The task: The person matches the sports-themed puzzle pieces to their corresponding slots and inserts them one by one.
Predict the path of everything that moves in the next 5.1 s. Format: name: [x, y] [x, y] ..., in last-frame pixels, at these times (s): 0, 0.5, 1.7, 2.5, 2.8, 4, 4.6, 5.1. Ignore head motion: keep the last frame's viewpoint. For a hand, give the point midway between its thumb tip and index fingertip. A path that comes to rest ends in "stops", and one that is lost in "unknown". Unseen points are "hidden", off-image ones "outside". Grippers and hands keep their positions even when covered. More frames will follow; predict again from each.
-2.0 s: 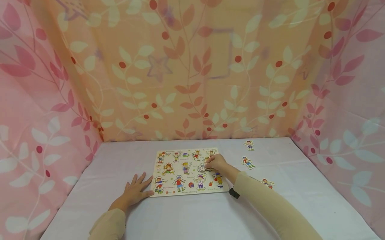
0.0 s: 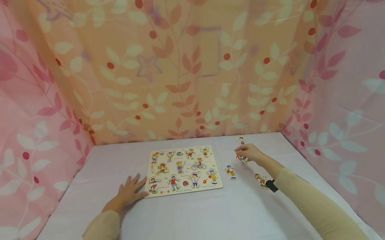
skateboarder puzzle piece: [262, 181] [262, 181] [262, 181] [262, 181] [261, 179] [241, 172] [225, 170] [215, 170]
right hand: [235, 153] [246, 159] [256, 162] [260, 178] [260, 181] [239, 173] [223, 170] [214, 170]

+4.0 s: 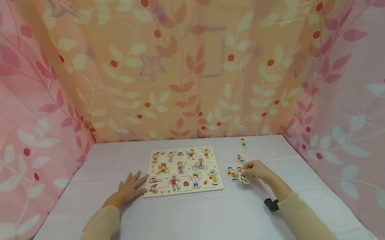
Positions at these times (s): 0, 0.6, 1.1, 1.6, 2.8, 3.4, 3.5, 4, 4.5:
skateboarder puzzle piece: [242, 175] [227, 172] [217, 172] [207, 172] [185, 180] [175, 183] [173, 183] [164, 184] [156, 184]
right hand: [240, 174] [224, 171] [215, 171] [204, 172] [180, 180] [172, 183] [170, 183] [161, 184] [154, 183]

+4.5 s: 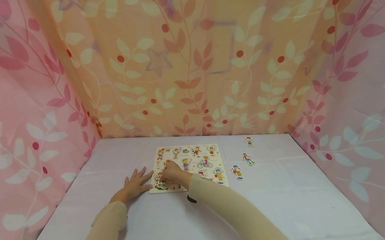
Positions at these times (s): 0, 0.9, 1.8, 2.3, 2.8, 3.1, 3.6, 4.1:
right hand: [160, 179] [164, 175] [208, 162] [233, 154] [246, 153] [248, 156] [247, 160] [246, 161]

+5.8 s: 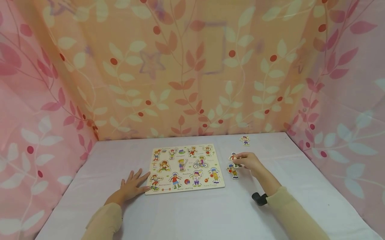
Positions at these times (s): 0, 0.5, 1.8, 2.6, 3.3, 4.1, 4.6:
roller skater puzzle piece: [236, 161] [227, 164] [201, 173] [190, 177] [179, 178] [176, 180] [176, 180]
right hand: [233, 161] [224, 163] [198, 173] [186, 178] [176, 180] [176, 177] [196, 164]

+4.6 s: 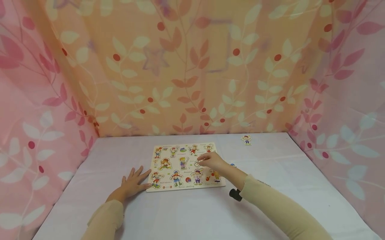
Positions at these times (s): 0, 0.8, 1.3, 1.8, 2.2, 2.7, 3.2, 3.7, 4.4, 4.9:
purple-capped child puzzle piece: [246, 139] [246, 139] [246, 139] [246, 139] [246, 139] [247, 140] [247, 140] [248, 141] [254, 145] [253, 147]
right hand: [197, 162] [228, 153] [239, 147] [248, 143] [250, 141] [249, 140] [247, 141] [249, 142] [253, 145] [254, 147]

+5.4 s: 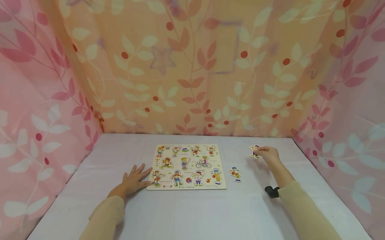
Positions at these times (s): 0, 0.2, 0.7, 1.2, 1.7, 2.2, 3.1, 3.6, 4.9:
purple-capped child puzzle piece: [254, 152] [253, 152] [249, 155] [244, 158] [240, 162] [235, 165] [221, 172] [214, 174] [202, 176]
right hand: [255, 152] [254, 153] [249, 156] [245, 159] [240, 162] [235, 166] [220, 174] [213, 176] [200, 177]

